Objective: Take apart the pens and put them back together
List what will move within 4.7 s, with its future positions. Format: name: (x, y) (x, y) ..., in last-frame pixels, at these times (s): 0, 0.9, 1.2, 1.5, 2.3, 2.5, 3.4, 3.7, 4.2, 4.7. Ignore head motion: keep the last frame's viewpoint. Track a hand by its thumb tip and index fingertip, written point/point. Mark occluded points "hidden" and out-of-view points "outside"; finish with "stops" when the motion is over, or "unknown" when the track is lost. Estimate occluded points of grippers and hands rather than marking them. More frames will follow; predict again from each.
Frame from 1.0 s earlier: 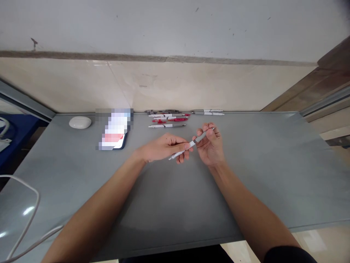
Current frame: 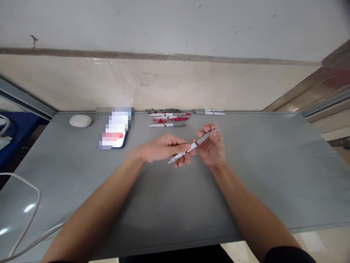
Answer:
left hand: (193, 147)/(194, 158) (193, 145)/(188, 155) (193, 146)/(191, 155) (192, 144)/(188, 151) (194, 147)/(190, 157) (193, 143)/(187, 151) (192, 143)/(187, 152) (190, 141)/(188, 154) (192, 145)/(190, 151) (195, 147)/(192, 155)
right hand: (211, 132)/(211, 131) (209, 129)/(210, 129) (209, 130)/(209, 130) (208, 125)/(209, 128) (207, 128)/(210, 129) (206, 126)/(209, 127) (205, 126)/(207, 127) (208, 129)/(208, 126) stops

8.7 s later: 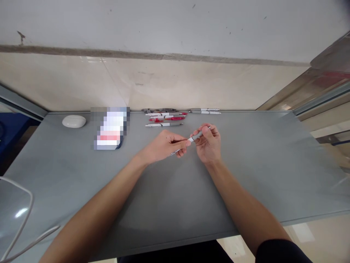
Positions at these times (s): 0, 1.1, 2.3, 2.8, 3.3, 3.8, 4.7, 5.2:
white pen with gray grip: (190, 140) (195, 141) (173, 133) (196, 125) (199, 133) stops
left hand: (192, 142)/(185, 155) (196, 143)/(189, 155) (178, 136)/(176, 132) (169, 144)/(174, 136) (173, 145)/(173, 133) (174, 148)/(174, 133) unknown
right hand: (203, 128)/(205, 129) (208, 129)/(210, 129) (195, 132)/(194, 127) (212, 117)/(210, 114) (223, 125)/(216, 129) (224, 126)/(216, 133) (221, 127)/(218, 133) (221, 127)/(218, 133)

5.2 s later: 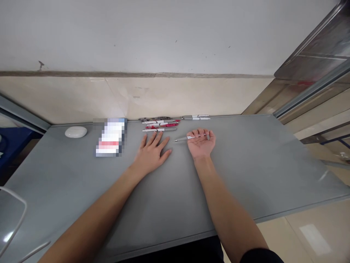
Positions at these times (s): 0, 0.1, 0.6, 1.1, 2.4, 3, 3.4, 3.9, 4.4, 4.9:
white pen with gray grip: (192, 137) (192, 137) (191, 136) (192, 137) (192, 137) (192, 137) (192, 137) (188, 139) (177, 139) (167, 143)
right hand: (209, 130)/(207, 136) (209, 130)/(207, 135) (210, 130)/(207, 135) (210, 130)/(207, 136) (210, 130)/(208, 135) (210, 130)/(208, 135) (212, 129)/(208, 135) (210, 129)/(202, 137) (198, 125)/(190, 134) (176, 146)/(166, 143)

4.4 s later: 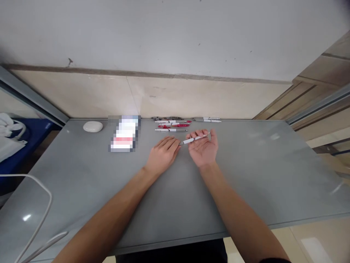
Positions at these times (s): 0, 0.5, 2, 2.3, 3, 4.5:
white pen with gray grip: (193, 140) (182, 143) hidden (205, 122) (210, 122) (210, 122)
right hand: (214, 127)/(205, 136) (189, 146)/(180, 142) unknown

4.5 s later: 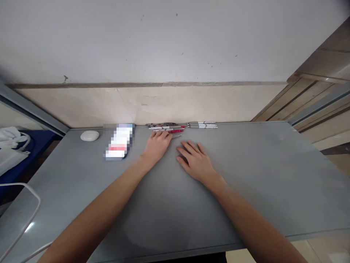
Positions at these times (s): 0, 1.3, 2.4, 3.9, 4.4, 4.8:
white pen with gray grip: (168, 136) (179, 146) (182, 148) stops
left hand: (167, 139)/(172, 137) (182, 148)/(183, 146) (182, 151)/(184, 153) (182, 149)/(186, 152) (182, 148)/(185, 152) (184, 152)/(184, 153)
right hand: (181, 158)/(178, 148) (188, 129)/(188, 131) (189, 132)/(189, 135) (191, 131)/(190, 131) stops

